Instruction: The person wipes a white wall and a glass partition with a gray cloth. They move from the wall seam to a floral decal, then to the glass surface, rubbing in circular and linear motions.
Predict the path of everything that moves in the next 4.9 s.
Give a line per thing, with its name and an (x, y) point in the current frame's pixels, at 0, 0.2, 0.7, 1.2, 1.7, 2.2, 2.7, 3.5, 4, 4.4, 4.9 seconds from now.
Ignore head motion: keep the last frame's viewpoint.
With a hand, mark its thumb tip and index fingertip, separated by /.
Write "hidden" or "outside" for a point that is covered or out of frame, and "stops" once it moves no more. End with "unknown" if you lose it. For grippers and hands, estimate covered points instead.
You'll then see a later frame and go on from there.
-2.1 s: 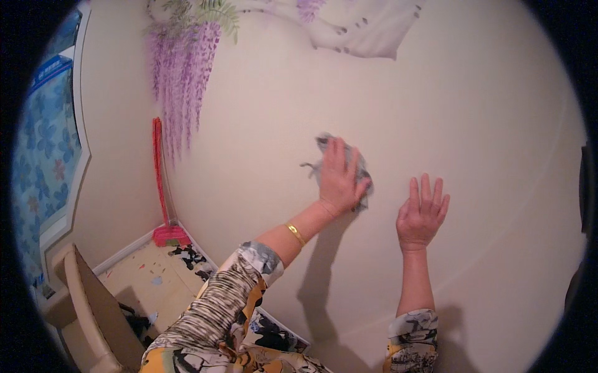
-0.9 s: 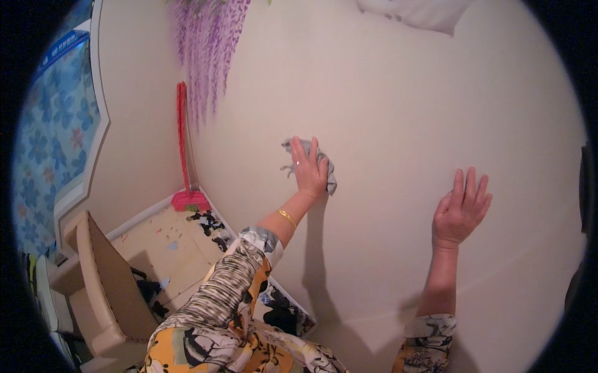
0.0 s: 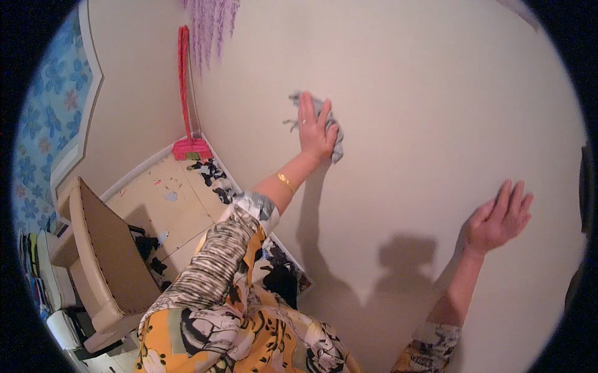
gray cloth: (318, 125) (305, 150) (318, 182) (364, 151) (423, 151) (438, 94) (386, 93) (396, 104) (352, 84) (321, 113) (362, 111)
left hand: (340, 126)/(335, 101) (314, 147)/(303, 127) (322, 174)/(305, 163) (388, 165)/(383, 134) (448, 201)/(466, 171) (471, 147)/(479, 73) (416, 118)/(402, 58) (428, 125)/(424, 72) (377, 94)/(363, 47) (333, 112)/(318, 81) (393, 131)/(385, 84)
right hand: (500, 203)/(511, 179) (503, 204)/(514, 180) (505, 195)/(517, 174) (498, 198)/(508, 174) (473, 215)/(492, 200) (450, 200)/(469, 178) (441, 142)/(449, 116) (441, 163)/(454, 139) (441, 157)/(459, 135) (433, 144)/(447, 118) (431, 142)/(446, 116)

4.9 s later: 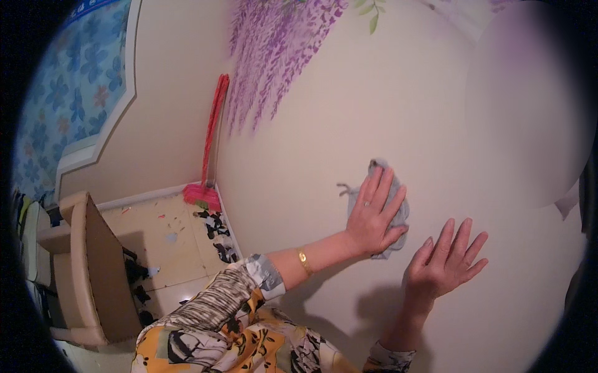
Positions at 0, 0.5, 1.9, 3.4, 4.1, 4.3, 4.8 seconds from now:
gray cloth: (377, 209) (323, 210) (388, 203) (290, 234) (345, 135) (326, 133) (281, 177)
left hand: (401, 228)/(402, 186) (334, 212)/(327, 185) (415, 237)/(415, 193) (283, 216)/(274, 215) (367, 153)/(363, 115) (344, 141)/(336, 107) (285, 170)/(275, 154)
right hand: (434, 240)/(451, 218) (424, 235)/(439, 216) (414, 247)/(429, 231) (392, 188)/(403, 169) (389, 196)/(403, 178) (373, 193)/(386, 174) (362, 183)/(371, 162)

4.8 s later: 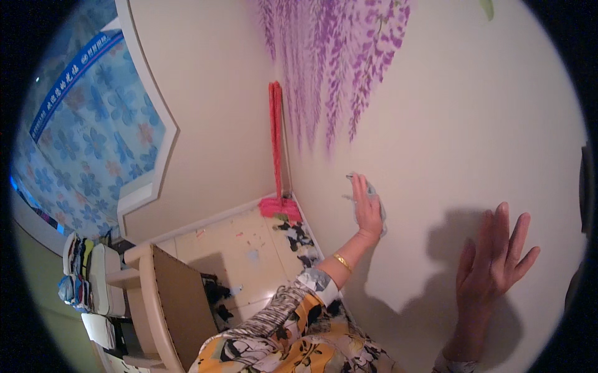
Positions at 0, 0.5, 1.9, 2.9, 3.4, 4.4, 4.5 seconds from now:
gray cloth: (371, 203) (378, 241) (371, 225) (392, 122) (408, 160) (381, 132) (384, 110)
left hand: (374, 196)/(360, 176) (370, 222)/(359, 218) (367, 209)/(355, 202) (413, 117)/(392, 83) (435, 167)/(417, 128) (409, 136)/(389, 102) (416, 119)/(397, 81)
right hand: (477, 240)/(489, 212) (477, 233)/(489, 208) (481, 235)/(488, 214) (476, 240)/(488, 221) (463, 203)/(473, 177) (459, 155)/(461, 127) (463, 155)/(463, 127)

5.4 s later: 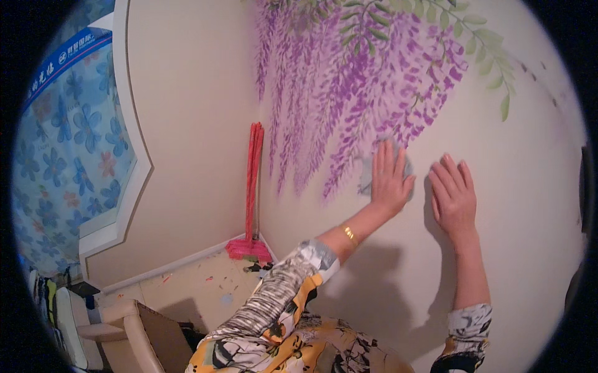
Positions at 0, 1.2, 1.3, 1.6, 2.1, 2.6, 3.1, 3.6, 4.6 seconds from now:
gray cloth: (386, 171) (365, 211) (365, 207) (360, 177) (325, 224) (342, 211) (358, 173) (326, 225) (356, 171)
left hand: (410, 176)/(398, 146) (373, 210)/(356, 192) (379, 209)/(362, 189) (377, 180)/(363, 156) (323, 211)/(312, 204) (344, 199)/(329, 190) (372, 174)/(359, 153) (323, 212)/(312, 208) (369, 171)/(357, 148)
right hand: (439, 186)/(438, 172) (432, 166)/(428, 148) (432, 166)/(427, 148) (434, 167)/(429, 150) (433, 166)/(428, 150) (428, 165)/(424, 151) (433, 167)/(430, 153) stops

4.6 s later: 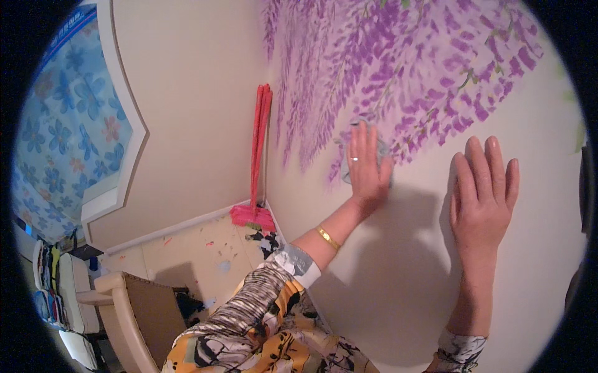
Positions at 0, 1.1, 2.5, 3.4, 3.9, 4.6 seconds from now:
gray cloth: (366, 157) (398, 188) (346, 222) (432, 124) (366, 166) (332, 84)
left hand: (383, 158)/(370, 128) (425, 204)/(421, 168) (348, 209)/(332, 197) (456, 155)/(461, 113) (389, 171)/(376, 140) (352, 80)/(336, 54)
right hand: (466, 176)/(466, 157) (460, 173)/(461, 152) (456, 188)/(456, 157) (468, 198)/(476, 177) (441, 172)/(446, 152) (412, 132)/(417, 114)

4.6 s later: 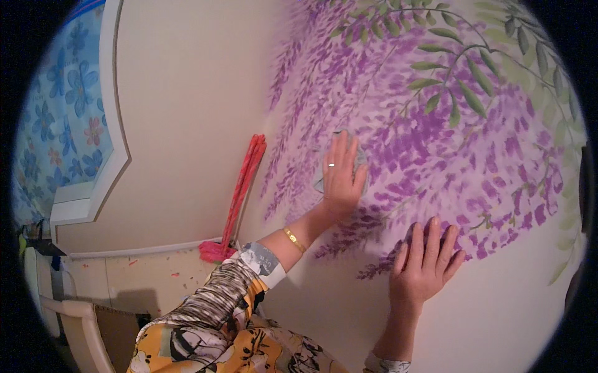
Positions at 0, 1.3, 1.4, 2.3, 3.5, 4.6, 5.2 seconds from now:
gray cloth: (342, 168) (350, 164) (337, 160) (300, 247) (307, 172) (324, 215) (349, 139)
left hand: (363, 166)/(354, 136) (380, 176)/(373, 143) (363, 167)/(354, 137) (301, 240)/(296, 230) (325, 168)/(313, 149) (347, 225)/(338, 200) (381, 158)/(378, 123)
right hand: (413, 241)/(422, 225) (413, 242)/(424, 228) (415, 243)/(426, 228) (416, 238)/(426, 221) (386, 212)/(394, 194) (380, 211)/(391, 194) (367, 185)/(379, 165)

